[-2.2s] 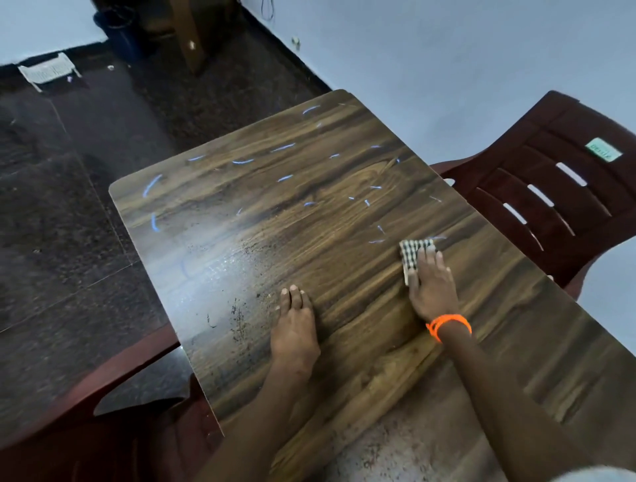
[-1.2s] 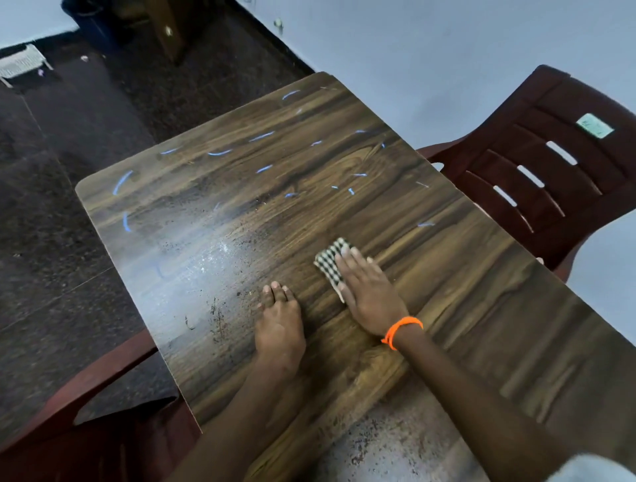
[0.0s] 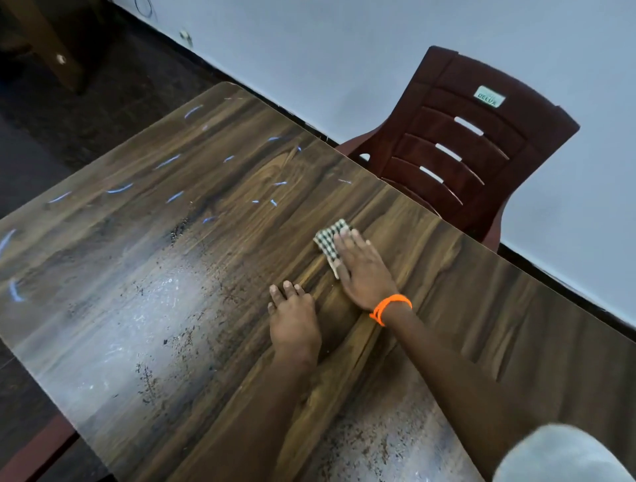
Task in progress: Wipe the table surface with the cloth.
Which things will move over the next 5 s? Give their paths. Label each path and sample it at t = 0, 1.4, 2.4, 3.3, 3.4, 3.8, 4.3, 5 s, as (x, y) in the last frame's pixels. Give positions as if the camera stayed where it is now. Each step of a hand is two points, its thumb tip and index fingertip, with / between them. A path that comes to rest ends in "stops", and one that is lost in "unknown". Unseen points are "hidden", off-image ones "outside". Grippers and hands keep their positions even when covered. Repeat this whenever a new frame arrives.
black-and-white checkered cloth: (333, 241) (330, 199) (255, 208) (215, 230) (191, 263) (197, 306) (209, 337) (209, 337)
left hand: (301, 327)/(294, 282) (300, 329)/(291, 279) (299, 322)/(290, 276) (245, 325)/(199, 283) (230, 343)/(196, 308) (157, 417)/(137, 414) outside outside
right hand: (341, 262)/(340, 237) (336, 215)/(335, 193) (266, 227)/(263, 204) (218, 249)/(219, 222) (203, 282)/(198, 254) (195, 337)/(205, 300) outside/(166, 435) outside

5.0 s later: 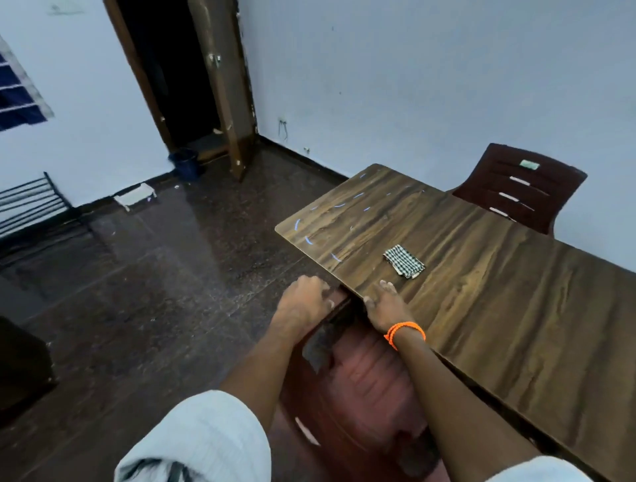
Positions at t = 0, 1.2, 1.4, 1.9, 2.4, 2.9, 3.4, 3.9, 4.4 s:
black-and-white checkered cloth: (403, 261) (403, 261) (402, 258) (374, 254) (348, 257) (326, 249) (317, 241) (339, 236) (308, 227)
left hand: (332, 301)/(327, 287) (322, 239)/(319, 240) (336, 244)/(334, 247) (341, 244)/(338, 247) (314, 238)/(319, 234) (288, 233)/(287, 223) (287, 232)/(282, 221) (286, 229)/(280, 227) (283, 206)/(282, 219)
right hand: (367, 299)/(372, 289) (371, 266)/(378, 257) (394, 266)/(405, 260) (361, 253)/(373, 265) (339, 263)/(351, 257) (321, 257)/(333, 251) (311, 250)/(324, 243) (332, 241)/(348, 241) (303, 234)/(315, 228)

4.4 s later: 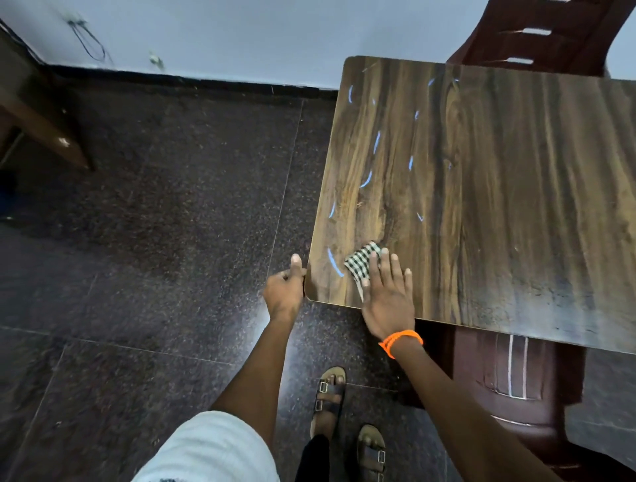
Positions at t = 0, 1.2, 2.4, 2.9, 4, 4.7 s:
black-and-white checkered cloth: (364, 263) (311, 246) (420, 208) (365, 186) (347, 196) (470, 190)
left hand: (299, 254)/(311, 276) (270, 243)/(298, 262) (320, 261)/(311, 253) (320, 260)/(309, 251) (327, 204)/(316, 202) (394, 230)/(396, 206)
right hand: (369, 283)/(376, 257) (321, 268)/(326, 241) (417, 230)/(433, 210) (368, 206)/(377, 186) (354, 219)/(362, 196) (463, 207)/(484, 198)

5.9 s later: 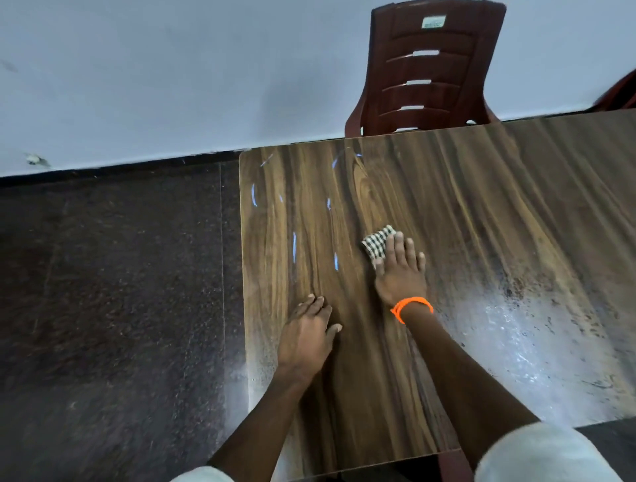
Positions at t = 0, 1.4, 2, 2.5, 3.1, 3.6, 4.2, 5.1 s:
black-and-white checkered cloth: (380, 245) (271, 284) (254, 296) (248, 291) (291, 233) (303, 220) (348, 197) (385, 165)
left hand: (339, 320)/(329, 303) (257, 340)/(260, 337) (246, 332)/(247, 322) (247, 332)/(241, 325) (258, 265)/(237, 241) (266, 263)/(255, 233) (326, 262)/(328, 216) (336, 236)/(330, 206)
right hand: (381, 262)/(391, 241) (283, 301)/(281, 274) (270, 309)/(262, 283) (264, 305)/(257, 278) (298, 248)/(304, 225) (310, 236)/(315, 215) (351, 210)/(362, 193) (382, 174)/(400, 163)

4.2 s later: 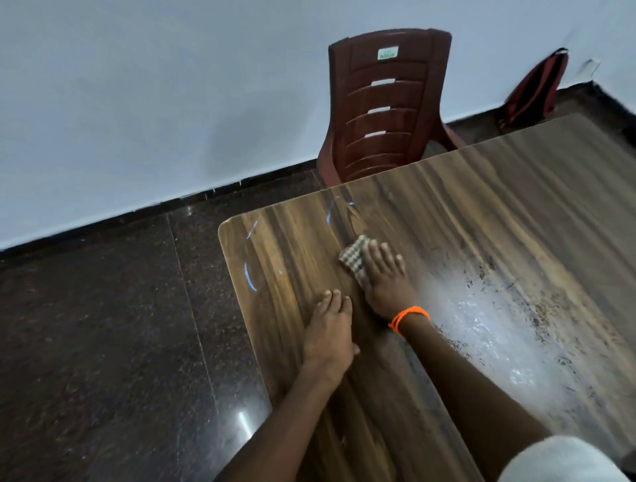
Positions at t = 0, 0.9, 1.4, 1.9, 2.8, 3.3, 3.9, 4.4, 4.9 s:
black-and-white checkered cloth: (356, 256) (381, 210) (376, 202) (340, 229) (278, 270) (260, 274) (219, 261) (237, 248) (255, 219)
left hand: (358, 342)/(345, 288) (358, 308)/(341, 271) (363, 284)/(341, 249) (349, 285)/(325, 254) (282, 354)/(274, 331) (256, 351)/(243, 336) (238, 327)/(244, 315) (242, 291)/(230, 276) (264, 283)/(258, 261)
right hand: (364, 272)/(369, 248) (382, 222)/(395, 205) (377, 214)/(389, 197) (349, 243)/(347, 219) (289, 288)/(289, 259) (270, 289)/(271, 261) (234, 273)/(232, 246) (252, 263)/(249, 235) (266, 234)/(268, 209)

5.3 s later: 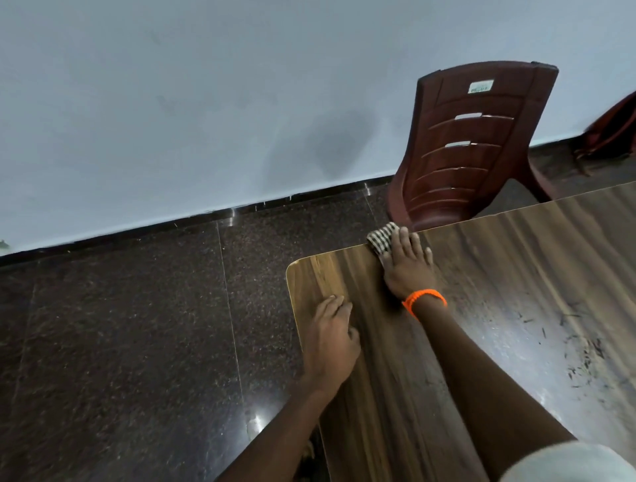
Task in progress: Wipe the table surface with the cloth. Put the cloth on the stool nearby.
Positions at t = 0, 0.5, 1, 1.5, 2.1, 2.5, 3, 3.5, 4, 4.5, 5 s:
black-and-white checkered cloth: (384, 240) (442, 241) (431, 286) (457, 414) (464, 459) outside hidden hidden hidden hidden hidden
left hand: (347, 328)/(347, 304) (382, 317)/(384, 296) (413, 335)/(421, 323) (448, 399)/(455, 377) (452, 440)/(458, 424) outside outside unknown
right hand: (387, 253)/(396, 233) (443, 256)/(456, 238) (434, 304)/(447, 281) (462, 432)/(472, 400) (477, 468)/(484, 463) outside unknown

